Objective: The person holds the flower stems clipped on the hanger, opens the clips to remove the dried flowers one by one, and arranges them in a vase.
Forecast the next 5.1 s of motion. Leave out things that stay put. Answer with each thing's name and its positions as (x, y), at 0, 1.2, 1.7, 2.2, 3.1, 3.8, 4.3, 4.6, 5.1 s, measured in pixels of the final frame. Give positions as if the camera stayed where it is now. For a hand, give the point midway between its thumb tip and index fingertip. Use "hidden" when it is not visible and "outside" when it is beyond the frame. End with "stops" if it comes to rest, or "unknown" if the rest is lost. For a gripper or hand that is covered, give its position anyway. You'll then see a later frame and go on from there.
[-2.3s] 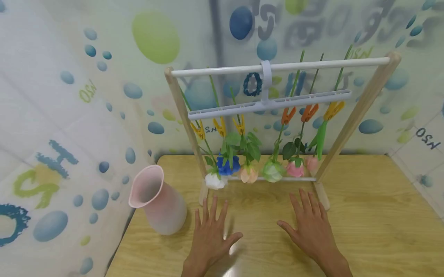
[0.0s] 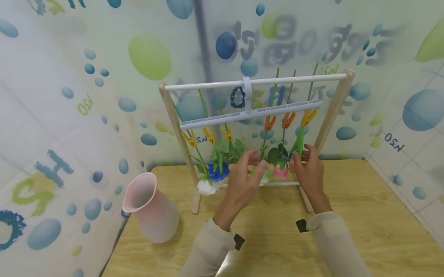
pink tulip: (298, 148) (302, 150) (303, 155) (303, 156) (306, 155) (305, 182) (300, 190) (293, 189) (282, 199)
left hand: (259, 155) (304, 132) (311, 134) (309, 128) (312, 130) (313, 129) (301, 157) (270, 192) (256, 206)
right hand: (297, 148) (294, 163) (294, 166) (295, 169) (295, 170) (296, 182) (294, 189) (293, 193) (287, 203)

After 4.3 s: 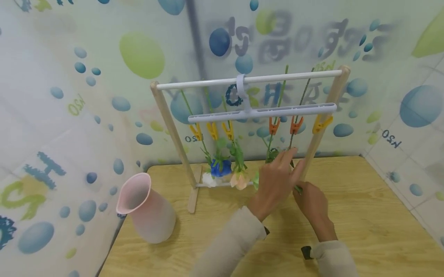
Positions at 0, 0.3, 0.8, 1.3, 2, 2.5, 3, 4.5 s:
pink tulip: (297, 189) (290, 187) (279, 197) (271, 207) (272, 206) (274, 214) (269, 202) (152, 156)
left hand: (296, 156) (266, 192) (252, 205) (253, 210) (254, 220) (250, 226) (239, 212) (143, 173)
right hand: (290, 188) (289, 192) (284, 201) (276, 206) (279, 202) (294, 201) (296, 181) (275, 156)

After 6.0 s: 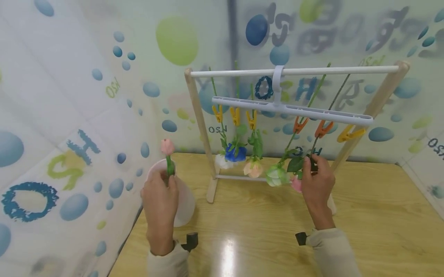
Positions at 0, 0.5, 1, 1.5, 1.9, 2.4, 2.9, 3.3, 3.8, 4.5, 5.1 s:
pink rose: (303, 166) (304, 166) (306, 167) (308, 177) (309, 178) (315, 181) (314, 183) (309, 188) (310, 197) (307, 201) (309, 187)
left hand: (164, 175) (197, 162) (294, 148) (318, 138) (318, 132) (325, 131) (330, 131) (292, 140) (263, 188) (276, 208) (278, 204)
right hand: (305, 157) (305, 157) (304, 159) (304, 163) (305, 167) (306, 171) (303, 179) (300, 187) (298, 194) (292, 201) (295, 198)

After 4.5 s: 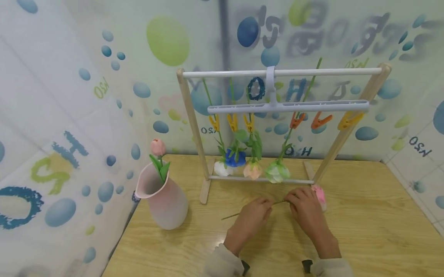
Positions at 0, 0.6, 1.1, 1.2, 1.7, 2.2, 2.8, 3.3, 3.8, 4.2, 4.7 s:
pink rose: (298, 199) (301, 186) (291, 162) (293, 161) (272, 141) (228, 134) (170, 138) (158, 152) (163, 160) (164, 157) (162, 163)
left hand: (269, 206) (271, 203) (260, 186) (258, 183) (227, 161) (189, 152) (162, 163) (159, 179) (152, 180) (156, 160) (215, 145)
right hand: (284, 199) (287, 196) (300, 184) (298, 180) (284, 162) (277, 153) (275, 154) (276, 160) (276, 158) (273, 159) (271, 162)

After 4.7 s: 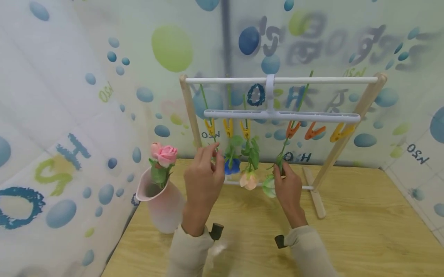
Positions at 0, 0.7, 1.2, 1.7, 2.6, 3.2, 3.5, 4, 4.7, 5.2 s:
light green rose: (276, 169) (278, 172) (278, 176) (283, 181) (282, 188) (276, 191) (275, 192) (278, 187) (279, 172) (289, 166)
left hand: (216, 149) (282, 135) (292, 136) (290, 138) (273, 186) (257, 197) (255, 200) (255, 207) (246, 193) (240, 174)
right hand: (271, 166) (273, 169) (272, 173) (277, 179) (273, 193) (273, 196) (274, 194) (274, 190) (280, 177) (267, 178)

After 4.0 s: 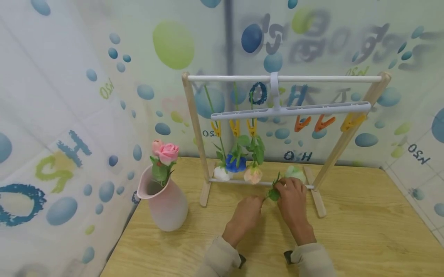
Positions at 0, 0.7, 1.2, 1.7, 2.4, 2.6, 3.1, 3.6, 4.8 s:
light green rose: (280, 186) (281, 172) (293, 165) (279, 154) (212, 127) (196, 127) (185, 133) (179, 137) (150, 158)
left hand: (256, 206) (248, 191) (242, 173) (220, 160) (180, 154) (172, 156) (166, 161) (162, 165) (154, 177)
right hand: (275, 189) (281, 176) (268, 177) (260, 164) (250, 163) (251, 164) (255, 167) stops

